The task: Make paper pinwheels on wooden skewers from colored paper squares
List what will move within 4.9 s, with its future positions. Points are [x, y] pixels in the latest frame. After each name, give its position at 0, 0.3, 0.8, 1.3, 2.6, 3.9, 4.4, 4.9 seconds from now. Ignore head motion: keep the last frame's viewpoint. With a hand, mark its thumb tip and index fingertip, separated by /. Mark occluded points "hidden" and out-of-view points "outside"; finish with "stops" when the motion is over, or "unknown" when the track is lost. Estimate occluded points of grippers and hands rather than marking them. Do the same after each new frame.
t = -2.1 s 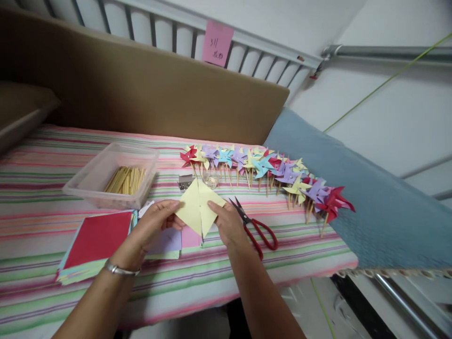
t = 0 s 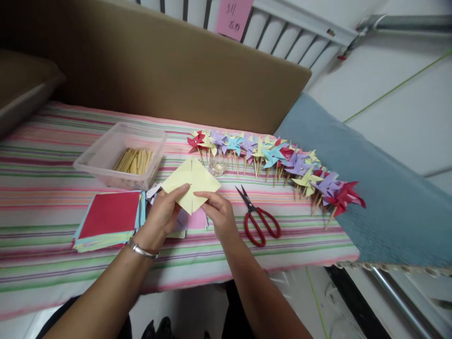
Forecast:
yellow paper pinwheel: [191, 185] [185, 181] [185, 181] [181, 180] [190, 182] [192, 189] [196, 193] [196, 193]
left hand: [191, 184]/[188, 174] [185, 181]/[182, 172] [185, 182]/[182, 172] [183, 180]/[179, 173] [178, 181]/[182, 176] [192, 189]/[187, 183] [196, 193]/[193, 188] [201, 197]/[194, 186]
right hand: [202, 204]/[195, 193] [207, 199]/[202, 188] [193, 207]/[185, 205] [207, 193]/[209, 186] [196, 200]/[190, 199] [195, 199]/[195, 202] [198, 196]/[199, 200] [199, 196]/[200, 199]

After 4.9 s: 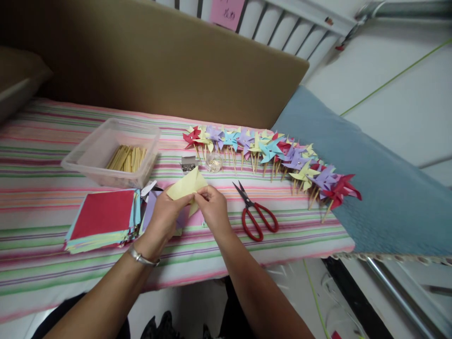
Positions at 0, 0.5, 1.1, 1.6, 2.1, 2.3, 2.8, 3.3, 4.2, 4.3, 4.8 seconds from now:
yellow paper pinwheel: [191, 190] [192, 196] [199, 199] [188, 193] [178, 188] [180, 189] [186, 191] [191, 195] [190, 199] [190, 198] [201, 211]
left hand: [196, 194]/[189, 183] [192, 195]/[187, 186] [200, 199]/[198, 192] [189, 193]/[186, 191] [178, 188]/[171, 189] [180, 189]/[177, 188] [187, 193]/[185, 190] [194, 201]/[192, 198] [197, 203]/[196, 199] [196, 204]/[196, 199] [197, 217]/[201, 216]
right hand: [194, 193]/[196, 197] [203, 191]/[209, 177] [200, 198]/[203, 183] [203, 194]/[207, 176] [200, 207]/[188, 202] [194, 207]/[189, 206] [196, 203]/[191, 203] [195, 201]/[194, 202] [198, 201]/[196, 202] [198, 200]/[197, 200] [200, 213]/[196, 190]

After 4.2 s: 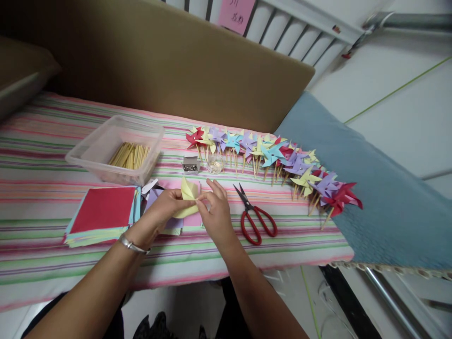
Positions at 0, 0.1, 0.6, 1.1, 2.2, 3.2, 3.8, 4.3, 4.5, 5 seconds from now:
yellow paper pinwheel: [190, 199] [190, 198] [201, 211] [205, 201] [182, 188] [191, 198] [192, 200] [199, 214] [201, 216] [200, 218]
left hand: [197, 203]/[196, 199] [196, 204]/[196, 199] [197, 217]/[201, 216] [199, 197]/[198, 189] [183, 189]/[178, 187] [196, 199]/[194, 197] [197, 200]/[195, 197] [201, 216]/[204, 211] [201, 218]/[205, 214] [200, 220]/[204, 215]
right hand: [199, 201]/[197, 202] [198, 201]/[198, 200] [200, 213]/[197, 190] [207, 200]/[209, 180] [201, 204]/[192, 201] [197, 199]/[197, 201] [198, 200]/[199, 201] [202, 212]/[196, 193] [206, 217]/[194, 197] [205, 218]/[195, 196]

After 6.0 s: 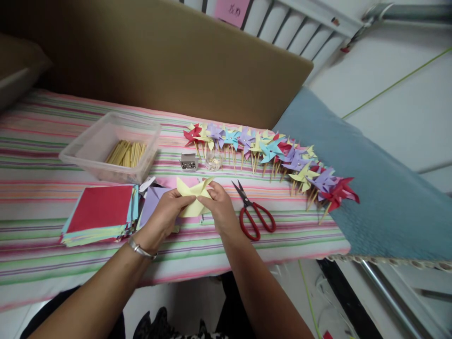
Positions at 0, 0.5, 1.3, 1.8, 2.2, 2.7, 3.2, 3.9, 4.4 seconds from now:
yellow paper pinwheel: [195, 197] [177, 186] [178, 188] [181, 191] [189, 197] [188, 198] [190, 199] stops
left hand: [198, 197]/[197, 194] [179, 186]/[175, 184] [178, 188]/[177, 185] [184, 193]/[184, 188] [193, 199]/[194, 195] [194, 200]/[195, 195] [194, 200]/[194, 198] [192, 196]/[192, 190] [197, 197]/[196, 193]
right hand: [198, 196]/[201, 181] [199, 206]/[185, 191] [197, 198]/[191, 198] [196, 199]/[192, 199] [194, 199]/[195, 201] [197, 198]/[193, 200] [196, 199]/[196, 200] [202, 192]/[203, 187] [195, 200]/[194, 198]

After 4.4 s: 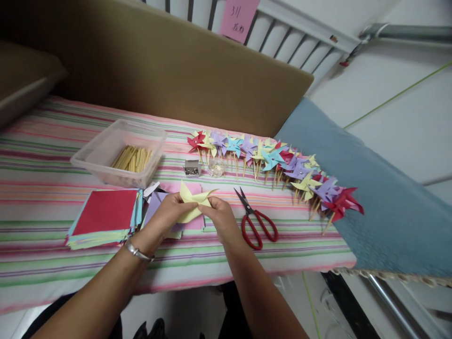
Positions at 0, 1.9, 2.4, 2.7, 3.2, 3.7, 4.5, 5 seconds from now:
yellow paper pinwheel: [196, 203] [143, 166] [147, 169] [160, 174] [176, 182] [186, 193] [189, 195] [189, 197]
small metal pin: [203, 230] [203, 230] [203, 230] [203, 230] [207, 208] [199, 195] [193, 198] [191, 200]
left hand: [200, 204]/[200, 200] [142, 166]/[146, 159] [151, 170]/[152, 162] [166, 176]/[163, 169] [180, 184]/[176, 178] [192, 192]/[187, 192] [196, 196]/[194, 193] [197, 197]/[197, 189]

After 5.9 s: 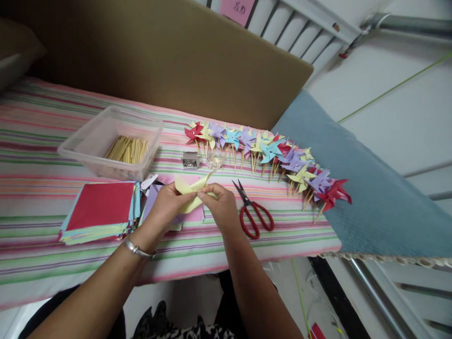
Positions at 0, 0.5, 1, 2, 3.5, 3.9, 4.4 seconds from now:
yellow paper pinwheel: [194, 192] [195, 194] [195, 194] [195, 191] [202, 234] [203, 243] [195, 237]
left hand: [200, 193]/[197, 187] [201, 194]/[200, 188] [202, 194]/[199, 189] [199, 194]/[199, 190] [198, 255]/[196, 248] [198, 250]/[196, 246] [190, 238]/[192, 239]
right hand: [200, 193]/[200, 195] [201, 192]/[201, 193] [200, 193]/[201, 193] [200, 196]/[201, 188] [109, 162]/[114, 163] [109, 158]/[111, 161] [131, 123]/[119, 124]

